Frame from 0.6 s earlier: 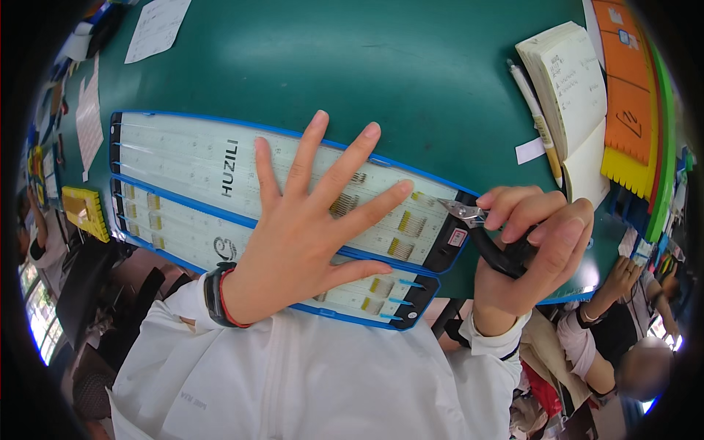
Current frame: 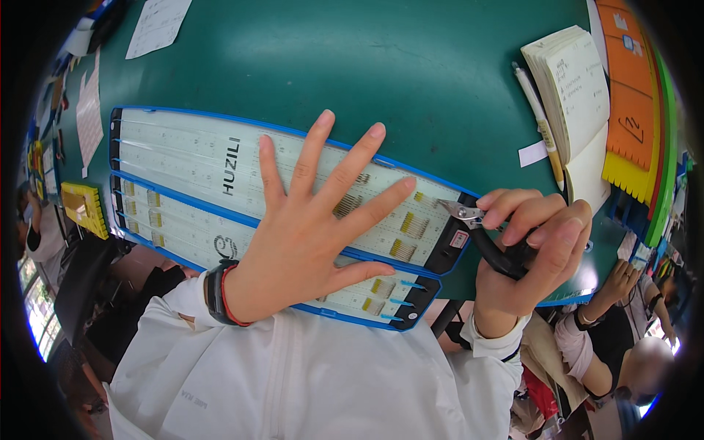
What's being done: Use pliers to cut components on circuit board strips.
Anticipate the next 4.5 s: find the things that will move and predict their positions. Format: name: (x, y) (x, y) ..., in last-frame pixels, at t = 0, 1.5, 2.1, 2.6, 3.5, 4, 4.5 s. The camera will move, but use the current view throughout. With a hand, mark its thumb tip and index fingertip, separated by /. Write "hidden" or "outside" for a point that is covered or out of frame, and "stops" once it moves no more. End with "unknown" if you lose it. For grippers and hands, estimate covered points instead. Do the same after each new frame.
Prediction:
black-handled cutting pliers: (493, 234) (517, 201) (517, 201) (517, 201) hidden hidden hidden
left hand: (385, 272)/(404, 194) (299, 211)/(290, 141) (300, 252)/(299, 190) (230, 345)/(262, 340) (185, 272)/(220, 263) (132, 146)/(114, 132) (139, 154)/(120, 136)
right hand: (577, 228)/(543, 232) (563, 301)/(569, 300) (565, 309)/(563, 306) unknown

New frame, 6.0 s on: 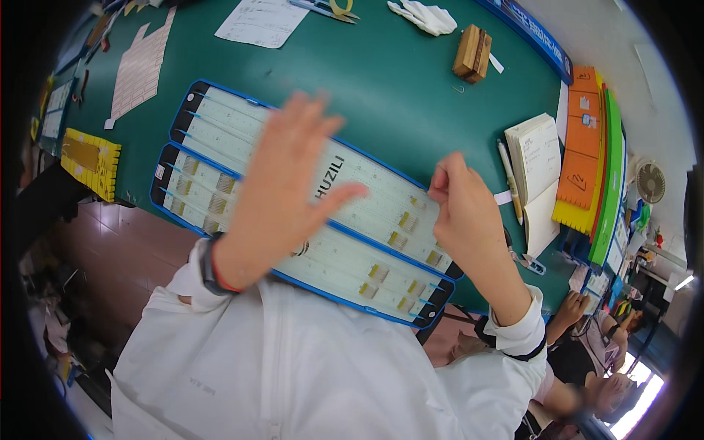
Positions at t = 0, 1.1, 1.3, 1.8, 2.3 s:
black-handled cutting pliers: hidden (489, 217) (481, 217) (466, 216) (464, 220)
left hand: (351, 188)/(326, 122) (389, 268)/(402, 193) (387, 266)/(402, 195) (394, 262)/(404, 192) (394, 263)/(405, 194)
right hand: (445, 199)/(444, 182) (534, 227)/(542, 201) (524, 207)/(521, 203) (505, 200)/(502, 207) (509, 205)/(504, 214)

